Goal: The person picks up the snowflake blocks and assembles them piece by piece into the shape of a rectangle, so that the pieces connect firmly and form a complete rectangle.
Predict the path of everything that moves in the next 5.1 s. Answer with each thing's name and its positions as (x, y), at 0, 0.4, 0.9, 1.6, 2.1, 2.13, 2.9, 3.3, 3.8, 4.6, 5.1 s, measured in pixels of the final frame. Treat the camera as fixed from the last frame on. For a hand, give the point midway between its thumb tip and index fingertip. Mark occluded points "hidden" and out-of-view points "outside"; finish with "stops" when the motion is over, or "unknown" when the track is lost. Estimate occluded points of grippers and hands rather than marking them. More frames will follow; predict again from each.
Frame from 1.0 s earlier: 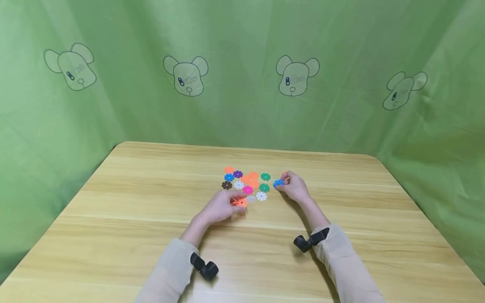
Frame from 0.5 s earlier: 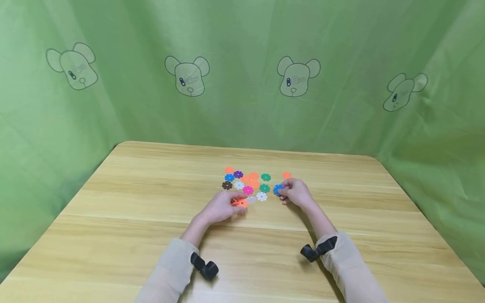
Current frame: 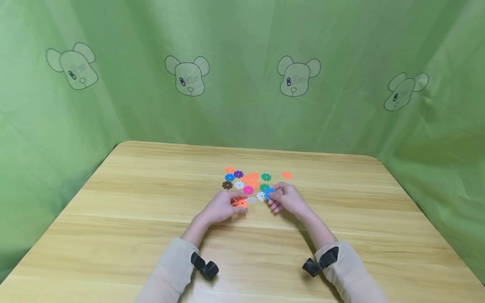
multicolored snowflake block chain: (241, 203) (240, 202) (241, 202) (240, 203) (241, 204) (241, 204) (240, 205) (240, 204) (239, 202) (240, 215) (238, 213)
blue snowflake block: (269, 194) (262, 195) (260, 196) (259, 198) (259, 198) (259, 198) (257, 201) (256, 199) (255, 198) (249, 198) (244, 196)
right hand: (280, 193) (274, 194) (271, 195) (271, 196) (271, 197) (271, 198) (268, 201) (268, 197) (268, 196) (264, 195) (269, 191)

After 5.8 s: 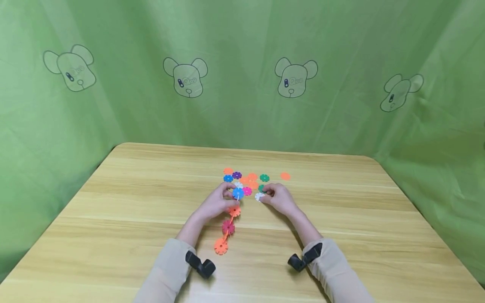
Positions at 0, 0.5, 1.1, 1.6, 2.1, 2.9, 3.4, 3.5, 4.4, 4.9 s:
white snowflake block: (259, 197) (259, 198) (255, 194) (251, 193) (250, 193) (249, 194) (247, 193) (246, 193) stops
right hand: (273, 193) (270, 197) (268, 193) (263, 192) (262, 194) (261, 195) (260, 195) (261, 194) (275, 187) (274, 190)

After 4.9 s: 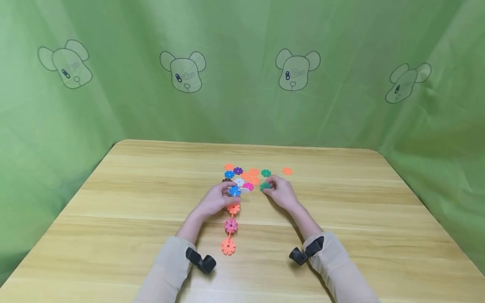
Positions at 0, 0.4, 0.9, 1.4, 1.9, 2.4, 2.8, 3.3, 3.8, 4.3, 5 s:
multicolored snowflake block chain: (234, 208) (233, 207) (232, 206) (231, 208) (230, 209) (229, 212) (226, 214) stops
white snowflake block: (243, 189) (242, 189) (242, 188) (241, 189) (242, 192) (239, 193) (235, 194) stops
green snowflake block: (265, 187) (256, 191) (253, 189) (250, 191) (250, 193) (247, 195) (244, 195) stops
right hand: (276, 186) (267, 189) (265, 188) (262, 190) (261, 191) (259, 193) (257, 194) (259, 192) (280, 179) (278, 171) (281, 176)

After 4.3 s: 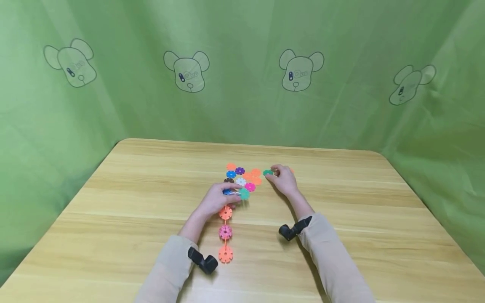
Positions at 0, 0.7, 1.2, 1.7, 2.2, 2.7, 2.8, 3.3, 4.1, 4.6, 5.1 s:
green snowflake block: (268, 173) (270, 179) (262, 190) (255, 193) (254, 193) (255, 195) (255, 196) (253, 195) (251, 193) stops
right hand: (280, 171) (283, 176) (275, 187) (267, 193) (267, 194) (266, 197) (265, 197) (267, 194) (270, 179) (271, 181) (276, 185)

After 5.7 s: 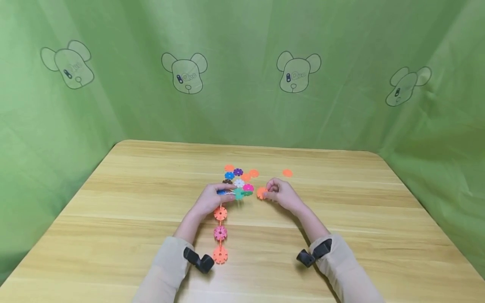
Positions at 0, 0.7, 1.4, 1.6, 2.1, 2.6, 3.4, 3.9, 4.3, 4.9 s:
multicolored snowflake block chain: (221, 214) (220, 214) (221, 214) (221, 215) (223, 215) (228, 230) (229, 230) (233, 217) (236, 221) (238, 224)
blue snowflake block: (222, 193) (222, 192) (222, 192) (223, 193) (224, 194) (224, 214) (217, 216) (217, 213) (219, 217) (221, 221)
white snowflake block: (230, 193) (230, 193) (231, 192) (232, 193) (232, 194) (232, 210) (222, 209) (217, 204) (219, 207) (222, 211)
green snowflake block: (239, 194) (239, 194) (239, 194) (239, 194) (240, 195) (239, 205) (229, 203) (219, 196) (221, 199) (224, 203)
green snowflake block: (248, 193) (248, 193) (247, 192) (248, 193) (248, 194) (245, 199) (233, 196) hidden hidden hidden
orange snowflake block: (261, 194) (258, 194) (257, 193) (256, 193) (256, 194) (251, 195) (238, 189) (218, 179) (223, 183) (226, 185)
left hand: (248, 192) (248, 191) (249, 192) (249, 193) (251, 193) (255, 195) (248, 188) (231, 180) (236, 182) (239, 185)
right hand: (276, 192) (272, 190) (270, 189) (270, 190) (269, 190) (264, 191) (262, 191) (270, 184) (261, 186) (262, 192)

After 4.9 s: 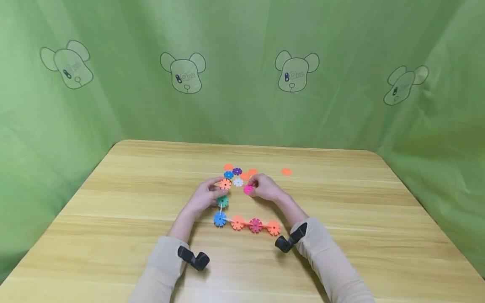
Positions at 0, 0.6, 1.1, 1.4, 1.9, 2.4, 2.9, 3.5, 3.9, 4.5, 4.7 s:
pink snowflake block: (249, 190) (250, 191) (246, 190) (243, 188) (238, 187) (238, 188) stops
right hand: (260, 191) (261, 192) (258, 189) (256, 188) (253, 188) (252, 189) (251, 189) (255, 189) (276, 179) (300, 170) (299, 170)

